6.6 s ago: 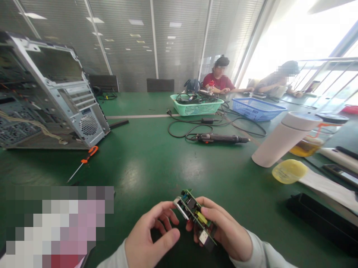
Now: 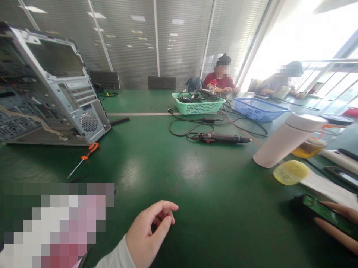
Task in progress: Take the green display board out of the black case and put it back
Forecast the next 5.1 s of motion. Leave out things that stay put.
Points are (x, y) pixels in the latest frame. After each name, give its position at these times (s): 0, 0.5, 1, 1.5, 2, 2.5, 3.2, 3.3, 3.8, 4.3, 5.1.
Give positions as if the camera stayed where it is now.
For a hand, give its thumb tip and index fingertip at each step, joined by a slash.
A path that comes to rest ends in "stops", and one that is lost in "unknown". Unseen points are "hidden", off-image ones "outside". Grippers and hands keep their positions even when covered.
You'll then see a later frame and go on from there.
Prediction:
green circuit board with display: hidden hidden (296, 209) (217, 208) (188, 216) stops
black plastic case: hidden hidden (291, 212) (215, 212) (189, 219) (191, 216) (191, 217) stops
left hand: (168, 215)/(176, 212) (168, 215)/(176, 212) (168, 215)/(176, 211) (164, 204)/(174, 199) (170, 210)/(176, 202) (169, 212)/(173, 197) (166, 215)/(170, 213) (167, 215)/(172, 211) (167, 215)/(172, 215) (167, 215)/(171, 217) (167, 215)/(172, 212)

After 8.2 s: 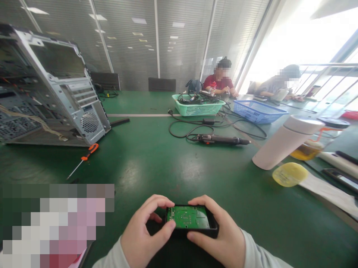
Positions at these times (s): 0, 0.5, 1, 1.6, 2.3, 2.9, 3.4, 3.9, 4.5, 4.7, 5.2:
green circuit board with display: (189, 218) (188, 219) (189, 222) (188, 224) (186, 228) (183, 226) (182, 225) (184, 228) (184, 228) (181, 225) (180, 225)
black plastic case: (190, 222) (190, 224) (190, 230) (189, 237) (186, 245) stops
left hand: (169, 220)/(176, 209) (172, 221)/(176, 213) (173, 221)/(175, 218) (171, 220)/(174, 219) (181, 239)/(183, 219) (180, 233)/(181, 221) (177, 232)/(179, 219) (177, 237)/(182, 222) (178, 237)/(181, 221) (174, 223)/(178, 218) (172, 218)/(179, 216)
right hand: (193, 233)/(189, 207) (190, 236)/(187, 209) (187, 237)/(188, 216) (188, 238)/(187, 223) (191, 237)/(187, 227) (191, 238)/(185, 224) (192, 236)/(187, 218) (191, 237)/(188, 221) (192, 237)/(187, 222) (190, 242)/(185, 207) (192, 239)/(187, 202)

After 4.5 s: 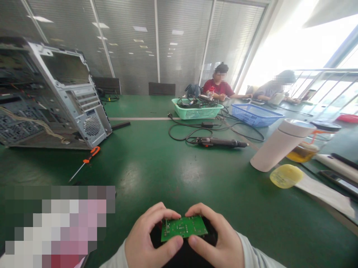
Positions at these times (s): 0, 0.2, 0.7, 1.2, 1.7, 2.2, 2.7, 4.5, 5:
green circuit board with display: (183, 228) (181, 225) (180, 225) (176, 225) (163, 211) (165, 218) (166, 222) hidden hidden
black plastic case: (185, 246) (184, 246) (185, 246) (185, 246) (184, 244) (184, 245) (184, 246) (190, 240) (200, 234)
left hand: (178, 237)/(181, 221) (174, 222)/(178, 219) (172, 218)/(179, 217) (166, 209)/(181, 216) (152, 211)/(160, 204) (151, 212)/(162, 205) (153, 213)/(164, 207) unknown
right hand: (191, 236)/(186, 222) (189, 241)/(184, 208) (191, 238)/(186, 203) (190, 243)/(183, 203) (193, 231)/(188, 206) (192, 233)/(187, 210) (192, 237)/(187, 214) (197, 224)/(190, 211) (205, 205)/(191, 211)

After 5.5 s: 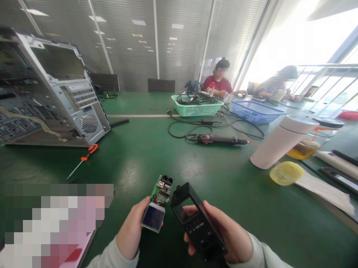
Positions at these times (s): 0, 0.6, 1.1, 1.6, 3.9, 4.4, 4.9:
black plastic case: (197, 223) (208, 222) (199, 224) (203, 224) hidden hidden (315, 216)
left hand: (151, 204)/(155, 214) (151, 203)/(160, 201) (153, 207)/(158, 216) (151, 204)/(160, 209) unknown
right hand: (202, 199)/(179, 213) (204, 202)/(181, 217) (203, 197)/(185, 206) (203, 197)/(182, 213) unknown

